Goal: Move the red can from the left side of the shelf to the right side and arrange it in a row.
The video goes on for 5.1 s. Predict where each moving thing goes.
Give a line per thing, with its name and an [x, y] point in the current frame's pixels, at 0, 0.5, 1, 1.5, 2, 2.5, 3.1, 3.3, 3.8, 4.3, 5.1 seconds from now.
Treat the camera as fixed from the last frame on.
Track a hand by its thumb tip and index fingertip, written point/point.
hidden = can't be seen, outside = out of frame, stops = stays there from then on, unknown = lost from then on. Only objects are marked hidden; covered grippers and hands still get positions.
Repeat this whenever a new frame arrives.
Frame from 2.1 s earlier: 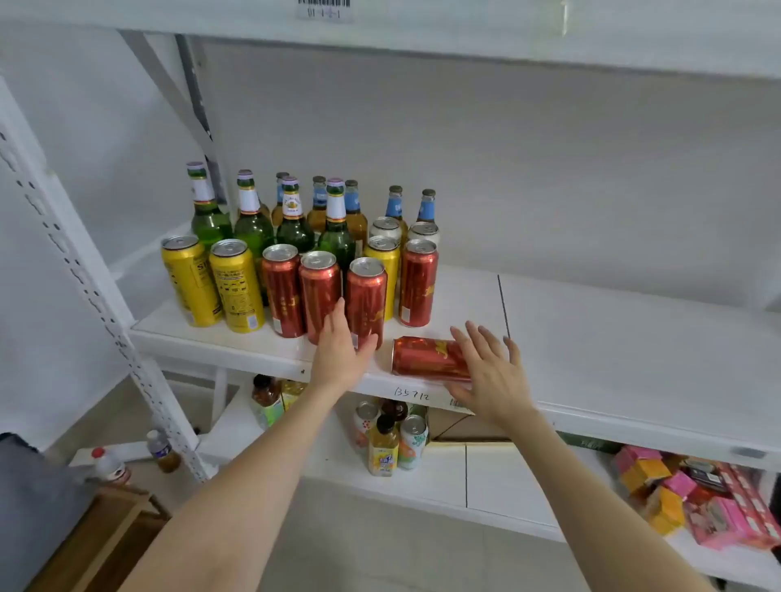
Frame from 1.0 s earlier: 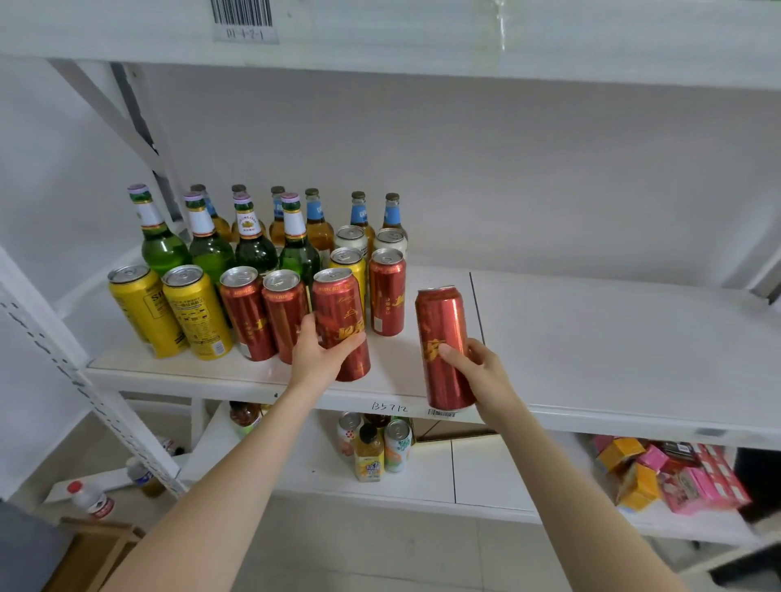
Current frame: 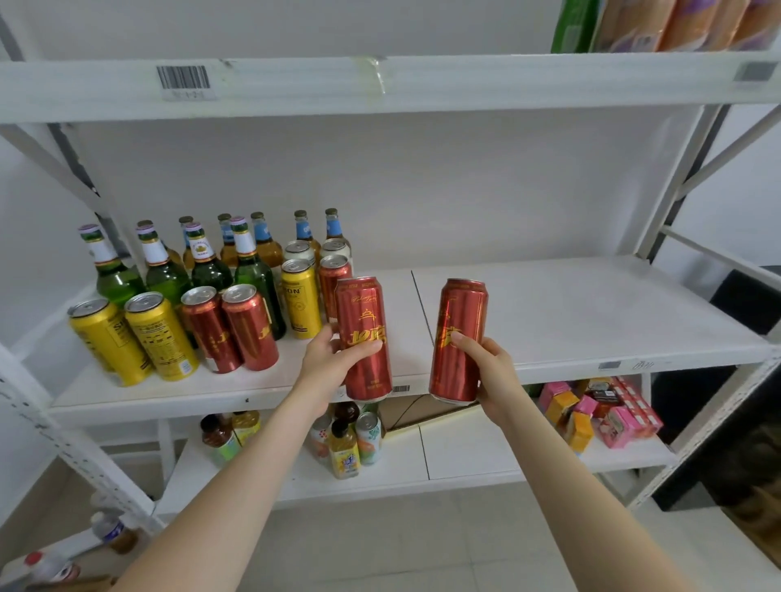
red beer can: [459, 341] [589, 330] [665, 304] [734, 279] [707, 255] [666, 245] [646, 238] stops
red beer can: [364, 338] [496, 325] [591, 291] [669, 274] [661, 259] [646, 257] [641, 258] [643, 257] [639, 258] [668, 255] [662, 248]
left hand: [380, 342]/[360, 320] [515, 326]/[482, 309] [609, 295]/[578, 277] [691, 281]/[647, 267] [676, 270]/[647, 254] [662, 270]/[632, 252] [655, 272]/[626, 253] [657, 274]/[626, 256] [633, 291]/[615, 272] [660, 287]/[643, 268] [653, 280]/[636, 266]
right hand: [450, 339]/[456, 337] [577, 328]/[573, 327] [653, 303]/[645, 301] [723, 280]/[714, 277] [697, 257]/[691, 254] [654, 249]/[658, 241] [636, 244]/[639, 235] [642, 243]/[642, 237] [649, 268]/[643, 257] [678, 261]/[670, 253] [669, 255]/[663, 248]

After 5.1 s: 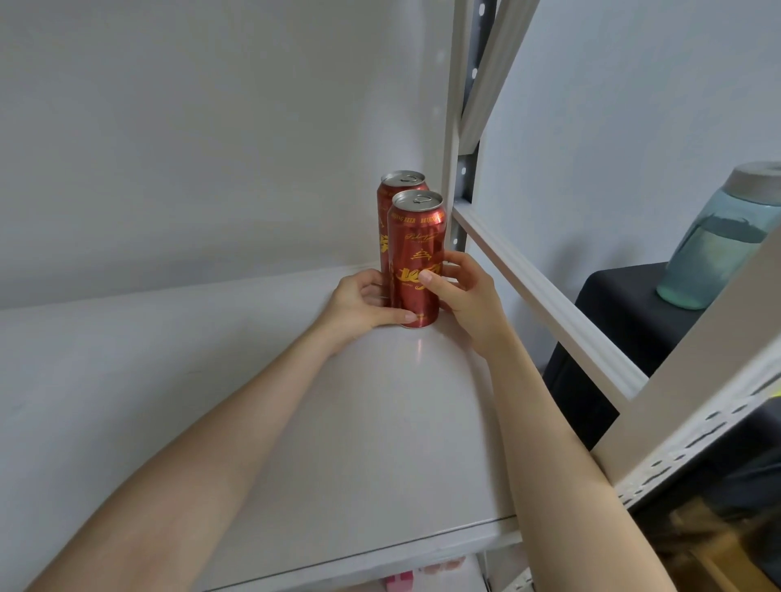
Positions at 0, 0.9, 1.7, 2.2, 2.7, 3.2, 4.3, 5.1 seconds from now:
left hand: [411, 321]/[393, 291] [359, 330]/[344, 297] [95, 587]/[68, 467] outside outside unknown
right hand: [419, 274]/[429, 256] [424, 313]/[468, 274] [327, 551]/[390, 429] outside outside unknown

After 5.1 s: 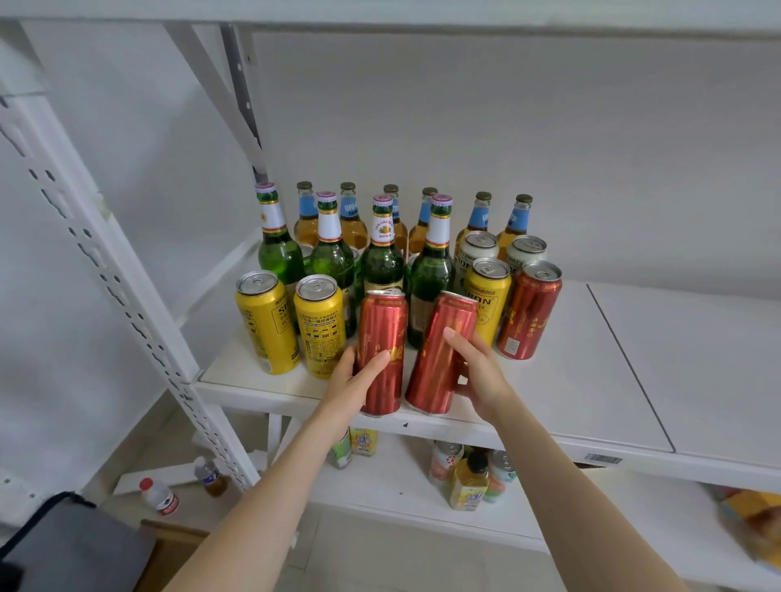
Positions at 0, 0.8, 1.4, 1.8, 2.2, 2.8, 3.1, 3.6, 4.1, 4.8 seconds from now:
red beer can: [441, 353] [477, 420] [653, 484] outside outside outside outside outside outside outside
red beer can: [382, 352] [332, 400] [417, 435] [660, 488] outside outside outside outside outside outside
left hand: [391, 352]/[380, 337] [337, 395]/[340, 375] [417, 430]/[415, 401] [670, 483]/[619, 439] outside outside outside outside outside outside
right hand: [439, 330]/[441, 325] [483, 386]/[483, 384] [681, 455]/[643, 432] outside outside outside outside outside outside outside

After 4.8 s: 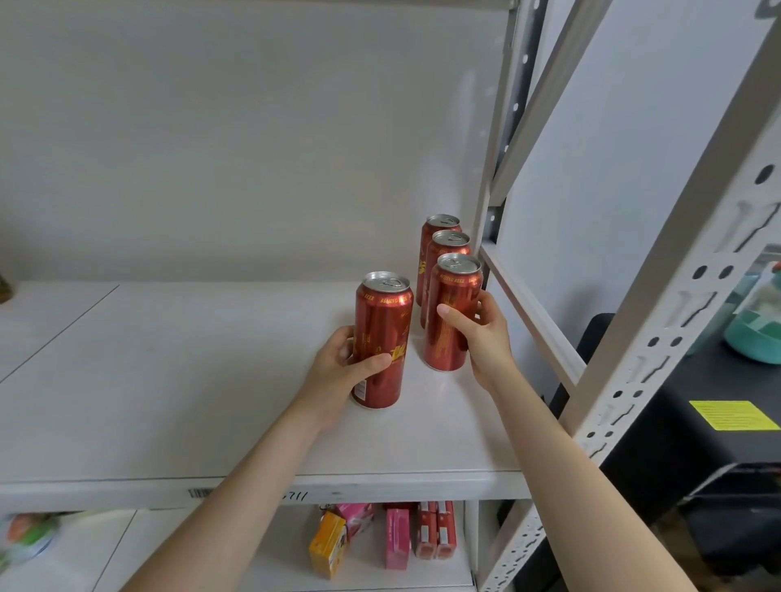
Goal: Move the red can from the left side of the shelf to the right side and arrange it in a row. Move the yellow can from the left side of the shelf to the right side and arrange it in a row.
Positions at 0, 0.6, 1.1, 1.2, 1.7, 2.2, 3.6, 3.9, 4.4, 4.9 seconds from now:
red beer can: [381, 339] [374, 346] [374, 346] [374, 346] [418, 361] [460, 352] [461, 339] stops
left hand: [392, 362]/[380, 333] [385, 380]/[372, 339] [368, 415]/[360, 359] [371, 413]/[360, 360] [405, 415]/[397, 373] [444, 405]/[435, 365] [374, 393]/[363, 367] [309, 440]/[301, 396] outside/[127, 513] outside
right hand: [437, 303]/[458, 288] [448, 305]/[477, 291] [386, 358]/[406, 331] [375, 361]/[392, 336] [416, 375]/[430, 349] [456, 365]/[469, 345] [441, 377]/[491, 349] [412, 448]/[464, 392] outside/[349, 481] outside/[59, 474]

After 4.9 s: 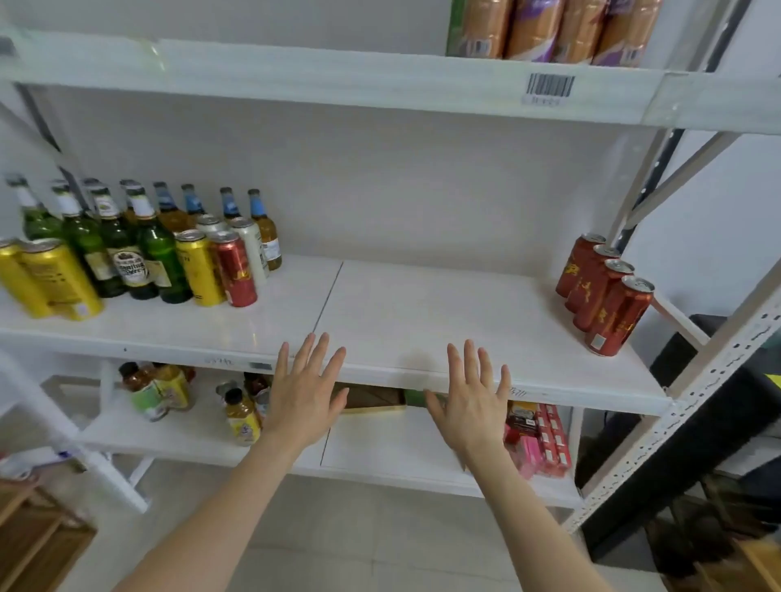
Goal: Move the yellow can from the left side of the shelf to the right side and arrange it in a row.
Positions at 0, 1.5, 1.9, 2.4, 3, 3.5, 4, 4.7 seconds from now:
yellow can: [61, 280] [61, 280] [61, 280] [68, 278] [56, 295] [43, 304] [63, 319] [181, 327]
yellow can: [20, 278] [20, 278] [20, 278] [28, 277] outside outside outside [46, 309]
left hand: [346, 392]/[338, 353] outside [10, 304]/[5, 279] [37, 296]/[45, 277] [8, 290]/[34, 285] outside outside [61, 321]/[87, 309]
right hand: [424, 389]/[452, 350] [46, 325]/[86, 292] [44, 291]/[87, 262] [47, 283]/[78, 265] [48, 278]/[64, 278] [22, 278]/[66, 293] [40, 290]/[90, 305] [168, 301]/[198, 310]

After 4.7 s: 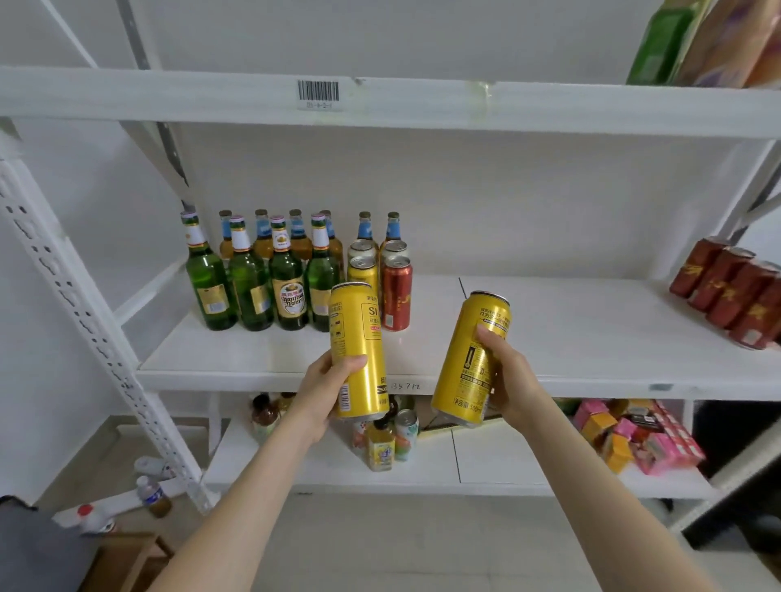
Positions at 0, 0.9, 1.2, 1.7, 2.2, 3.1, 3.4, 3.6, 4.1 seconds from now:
yellow can: [472, 358] [680, 327] [772, 323] [764, 298] [708, 281] [672, 267] [672, 267] [671, 268] [693, 261]
yellow can: [359, 350] [614, 314] [711, 316] [729, 292] [675, 277] [647, 277] [647, 277] [644, 278] [650, 282]
left hand: [374, 361]/[365, 347] [626, 321]/[596, 311] [720, 323]/[688, 314] [741, 302]/[708, 294] [684, 289]/[661, 277] [652, 297]/[633, 276] [655, 298]/[631, 277] [646, 309]/[626, 288] [650, 316]/[629, 294]
right hand: [473, 333]/[468, 339] [687, 304]/[656, 312] [775, 302]/[739, 308] [757, 282]/[738, 284] [695, 273]/[691, 269] [659, 267]/[659, 259] [658, 268]/[661, 260] [664, 271]/[667, 262] [675, 289]/[673, 280]

